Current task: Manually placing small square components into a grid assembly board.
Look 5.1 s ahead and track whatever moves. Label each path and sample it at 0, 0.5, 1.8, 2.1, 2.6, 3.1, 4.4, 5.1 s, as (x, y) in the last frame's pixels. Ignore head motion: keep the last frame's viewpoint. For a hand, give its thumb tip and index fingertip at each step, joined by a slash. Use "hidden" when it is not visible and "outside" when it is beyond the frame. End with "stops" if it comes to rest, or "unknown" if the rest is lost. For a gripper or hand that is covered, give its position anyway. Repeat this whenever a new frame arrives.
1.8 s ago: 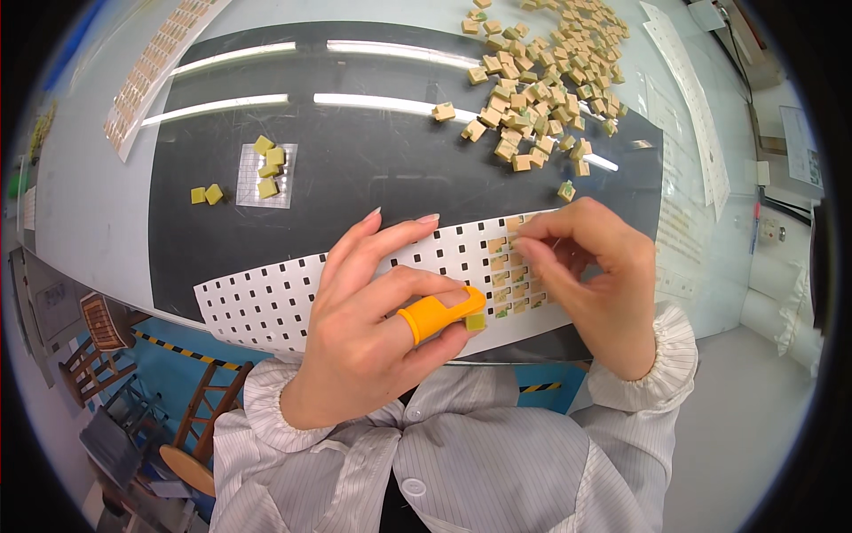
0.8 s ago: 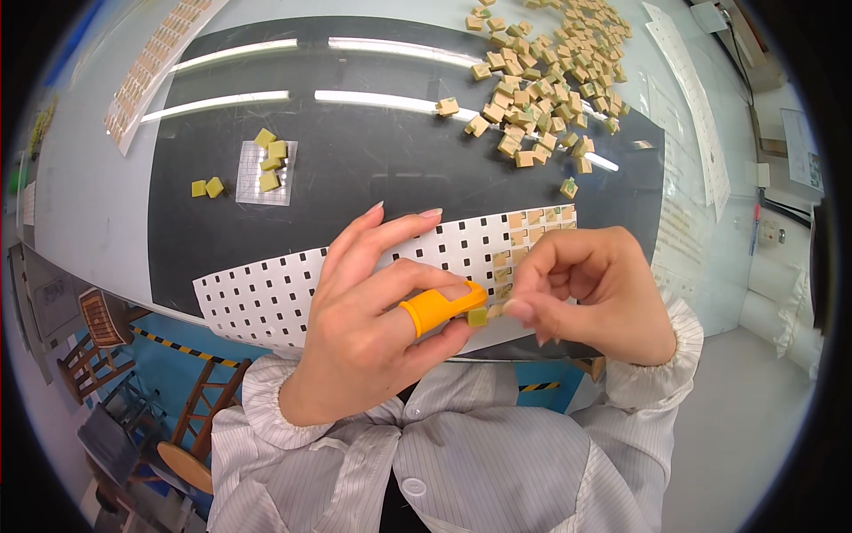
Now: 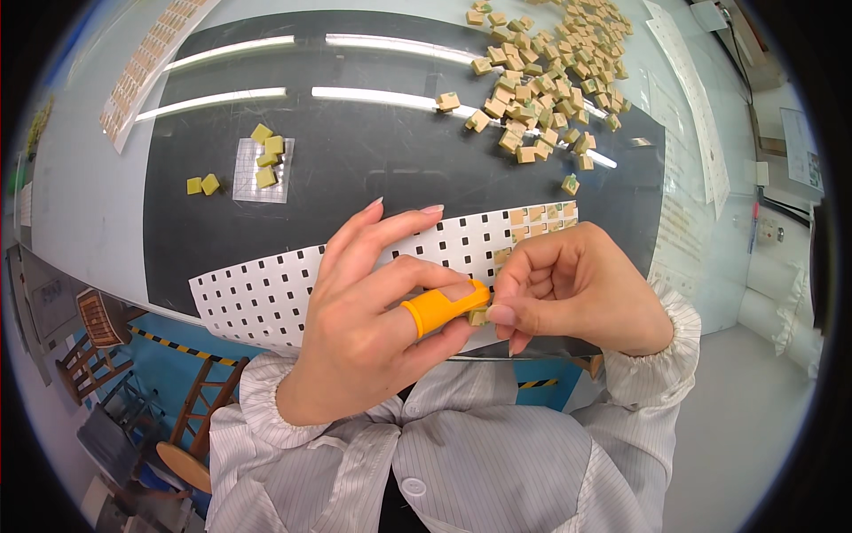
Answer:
small tan and green sticker: hidden hidden (502, 254) (500, 256) (503, 273) (483, 311) stops
right hand: (495, 309)/(502, 317) (494, 307)/(500, 315) (522, 266)/(524, 248) (518, 266)/(522, 252) (520, 281)/(531, 272) (500, 311)/(503, 315) (499, 314)/(501, 313) (489, 322)/(497, 303)

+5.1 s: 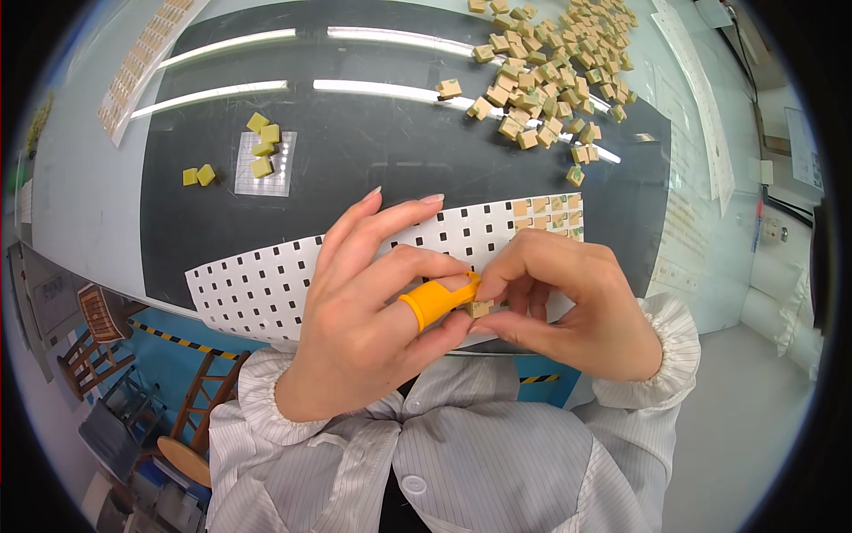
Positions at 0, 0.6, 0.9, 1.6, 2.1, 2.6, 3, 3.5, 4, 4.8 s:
small tan and green sticker: (505, 267) (505, 267) (507, 267) (506, 263) (504, 295) (482, 304) (479, 304) (489, 296) hidden hidden
small tan and green sticker: (506, 283) (506, 283) (506, 283) (506, 283) hidden hidden hidden hidden (509, 279) (486, 303)
right hand: (490, 318)/(498, 298) (515, 278)/(521, 268) (524, 279)/(524, 265) (521, 271)/(529, 262) (512, 299)/(524, 298) (492, 300)/(506, 307) (493, 300)/(504, 304) (492, 310)/(510, 303) (525, 286)/(529, 272) (500, 303)/(511, 305)

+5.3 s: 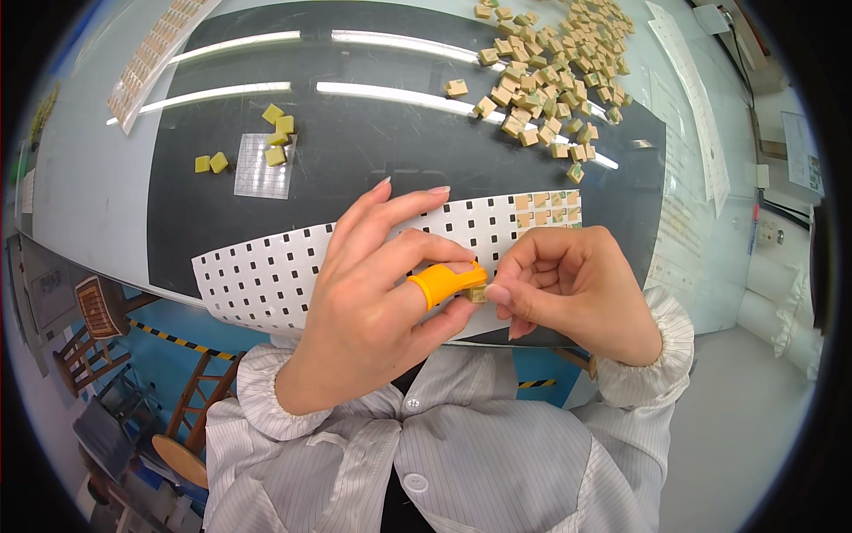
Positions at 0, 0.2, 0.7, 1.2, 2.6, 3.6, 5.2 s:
small tan and green sticker: hidden hidden hidden hidden (512, 289) (498, 305) (479, 296)
right hand: (493, 293)/(501, 294) (492, 292)/(500, 293) (488, 297)/(499, 289) (488, 303)/(500, 282) (524, 297)/(535, 288) (513, 317)/(530, 303) (488, 295)/(503, 294)

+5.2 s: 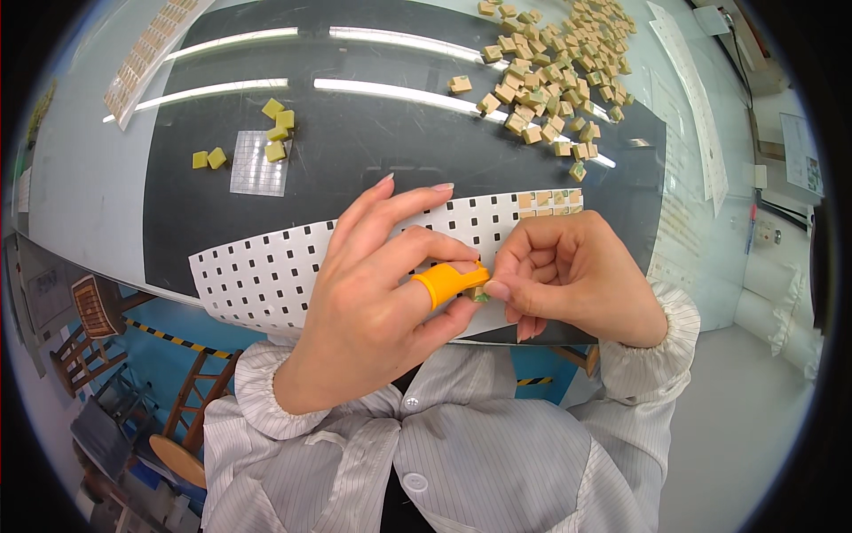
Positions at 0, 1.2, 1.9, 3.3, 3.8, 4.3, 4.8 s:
white sticker sheet with black squares: (387, 259) (391, 267) (336, 276) (337, 256) stops
yellow-green cube: hidden (426, 290) (432, 262) hidden hidden hidden hidden
yellow-green cube: (285, 119) (285, 119) (285, 119) (309, 134) (343, 134) hidden hidden
yellow-green cube: (274, 151) (274, 151) (274, 151) (274, 151) (274, 151) (287, 163) hidden
yellow-green cube: (277, 133) (277, 133) (277, 133) (277, 133) (277, 133) (287, 127) (297, 121)
left hand: (450, 298)/(468, 277) (412, 296)/(415, 275) (414, 273)/(417, 248) (439, 275)/(431, 244) (444, 277)/(431, 246) (426, 281)/(420, 253) (439, 279)/(432, 245)
right hand: (491, 293)/(506, 292) (586, 189)/(586, 163) (484, 309)/(453, 261) (335, 139)/(315, 124) (366, 140)/(354, 118) (317, 169)/(312, 141) (323, 131)/(322, 103)

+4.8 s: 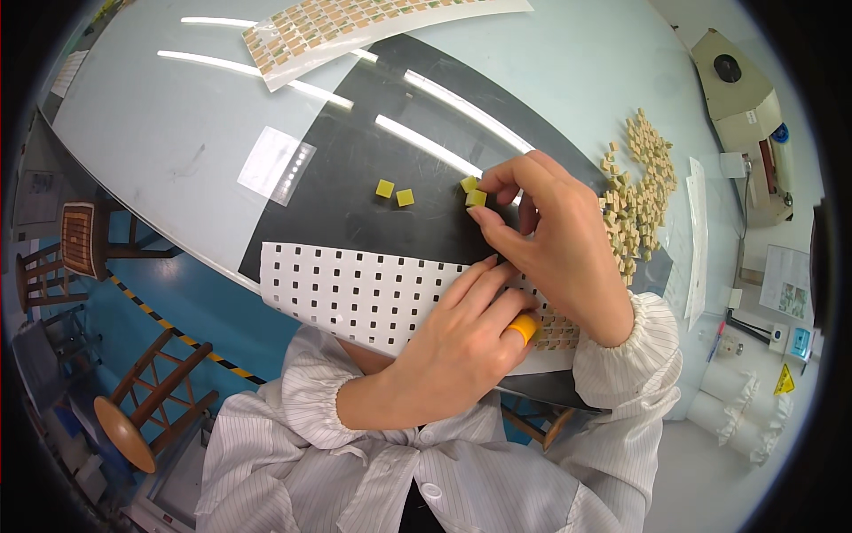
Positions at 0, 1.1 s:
yellow-green cube: (475, 199) (534, 336)
left hand: (515, 345)/(524, 321) (502, 333)/(511, 317)
right hand: (482, 212)/(493, 192) (536, 345)/(543, 324)

